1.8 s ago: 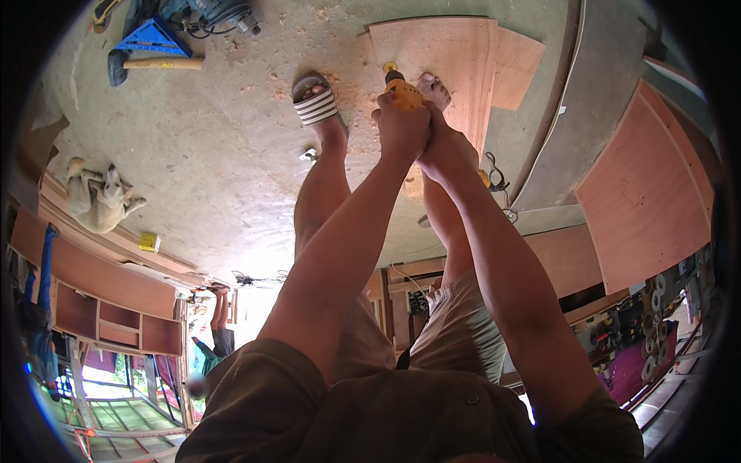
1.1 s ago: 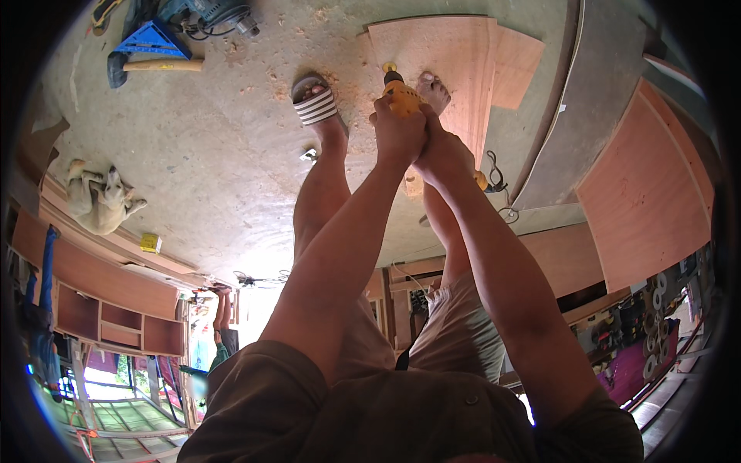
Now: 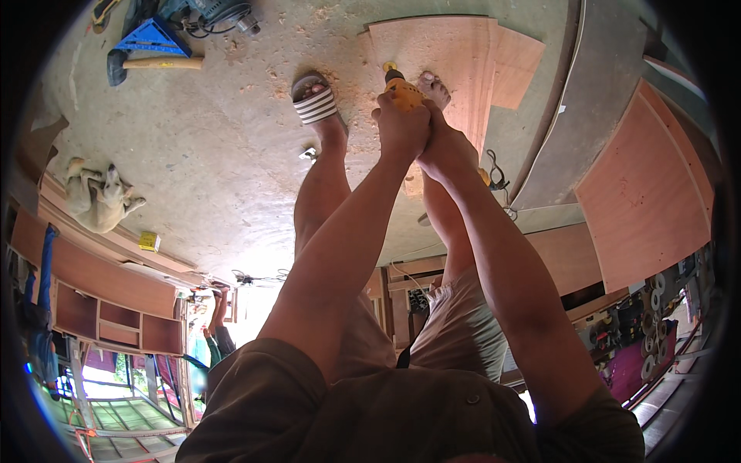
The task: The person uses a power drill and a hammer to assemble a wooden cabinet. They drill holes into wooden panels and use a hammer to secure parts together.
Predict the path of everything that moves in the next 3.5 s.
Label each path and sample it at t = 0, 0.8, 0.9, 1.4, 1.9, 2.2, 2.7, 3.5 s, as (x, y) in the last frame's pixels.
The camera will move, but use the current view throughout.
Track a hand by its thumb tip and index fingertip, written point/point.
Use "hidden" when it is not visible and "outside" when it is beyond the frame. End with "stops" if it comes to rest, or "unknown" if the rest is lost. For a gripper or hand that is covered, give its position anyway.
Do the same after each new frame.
yellow power drill: (406, 98) (402, 101) (403, 100) (400, 98) (405, 97) (404, 102) (402, 99) (474, 120)
left hand: (419, 110)/(387, 95) (414, 115)/(385, 98) (413, 115)/(385, 98) (410, 110)/(383, 95) (418, 111)/(387, 99) (417, 110)/(386, 96) (414, 112)/(386, 98) (495, 177)/(473, 134)
right hand: (410, 137)/(429, 104) (409, 145)/(424, 108) (410, 145)/(425, 109) (408, 141)/(421, 105) (409, 142)/(429, 106) (411, 140)/(426, 106) (419, 148)/(425, 107) (478, 142)/(482, 121)

